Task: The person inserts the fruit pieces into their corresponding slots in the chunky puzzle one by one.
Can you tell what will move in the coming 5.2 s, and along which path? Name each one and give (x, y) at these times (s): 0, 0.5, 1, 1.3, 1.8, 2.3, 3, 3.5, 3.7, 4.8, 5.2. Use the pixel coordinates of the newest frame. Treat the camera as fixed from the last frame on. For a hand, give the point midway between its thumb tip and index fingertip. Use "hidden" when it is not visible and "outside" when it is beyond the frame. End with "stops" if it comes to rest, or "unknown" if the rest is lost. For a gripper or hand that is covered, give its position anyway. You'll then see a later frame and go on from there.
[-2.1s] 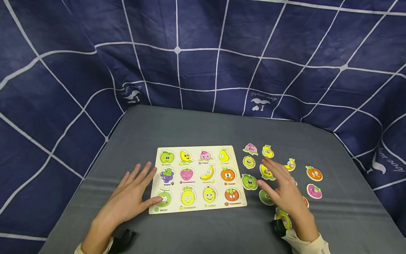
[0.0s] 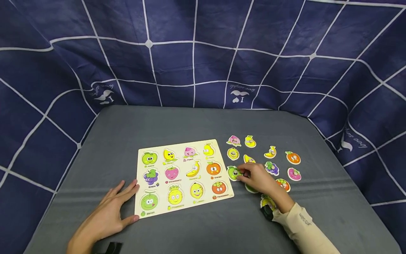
green apple puzzle piece: (234, 173) (234, 173) (234, 173) (234, 173) (234, 173) (234, 173) (232, 170) (225, 169) (219, 170) (199, 167) (194, 166)
right hand: (235, 177) (235, 176) (235, 175) (234, 176) (235, 175) (235, 175) (233, 171) (225, 172) (220, 173) (198, 170) (194, 168)

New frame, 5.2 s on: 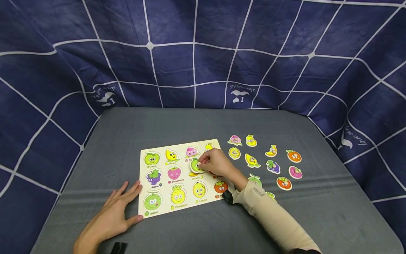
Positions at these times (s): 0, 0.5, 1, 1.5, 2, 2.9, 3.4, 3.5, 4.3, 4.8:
green apple puzzle piece: (197, 166) (191, 164) (183, 163) (180, 161) (177, 159) (169, 159) (166, 159) (166, 159) (158, 159) (155, 159)
right hand: (196, 168) (189, 166) (182, 164) (178, 163) (175, 161) (167, 161) (163, 161) (163, 161) (155, 160) (152, 160)

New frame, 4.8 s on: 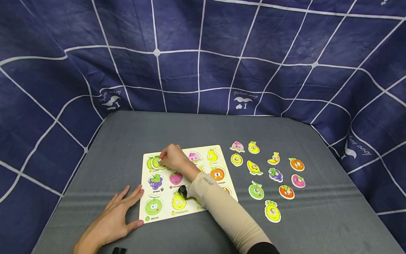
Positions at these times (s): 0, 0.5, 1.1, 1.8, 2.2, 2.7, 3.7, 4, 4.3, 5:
right hand: (155, 164) (152, 163) (150, 164) (155, 162) (165, 160) (198, 159) (249, 165) (254, 165) stops

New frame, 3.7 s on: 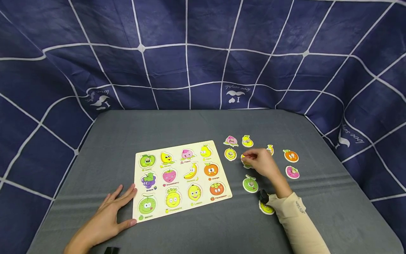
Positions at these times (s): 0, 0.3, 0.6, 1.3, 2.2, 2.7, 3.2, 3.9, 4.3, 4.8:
yellow mango puzzle piece: (248, 162) (248, 162) (248, 162) (248, 161) (248, 161) (248, 162) (248, 160) (241, 158) (235, 157) (228, 157)
right hand: (242, 159) (247, 160) (249, 160) (248, 163) (247, 163) (247, 164) (247, 163) (240, 160) (233, 160) (227, 160)

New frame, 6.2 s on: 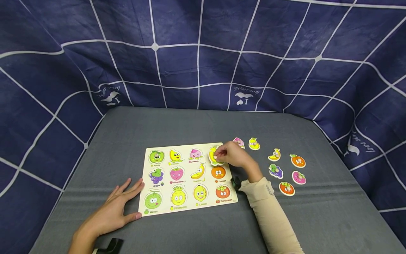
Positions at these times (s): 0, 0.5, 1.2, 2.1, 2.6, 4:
yellow mango puzzle piece: (216, 157) (210, 157) (201, 156) (194, 156) (188, 155) (178, 155)
right hand: (214, 161) (209, 160) (199, 159) (191, 158) (185, 157) (174, 157)

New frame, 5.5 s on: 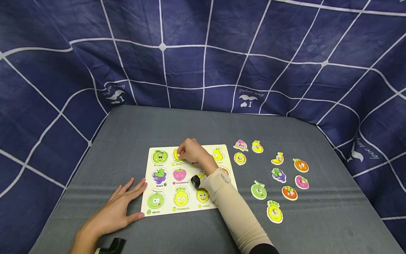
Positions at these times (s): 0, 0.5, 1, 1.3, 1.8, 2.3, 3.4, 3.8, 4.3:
right hand: (175, 158) (175, 158) (176, 158) (178, 157) (185, 156) (191, 156) (218, 148) (228, 144) (237, 143)

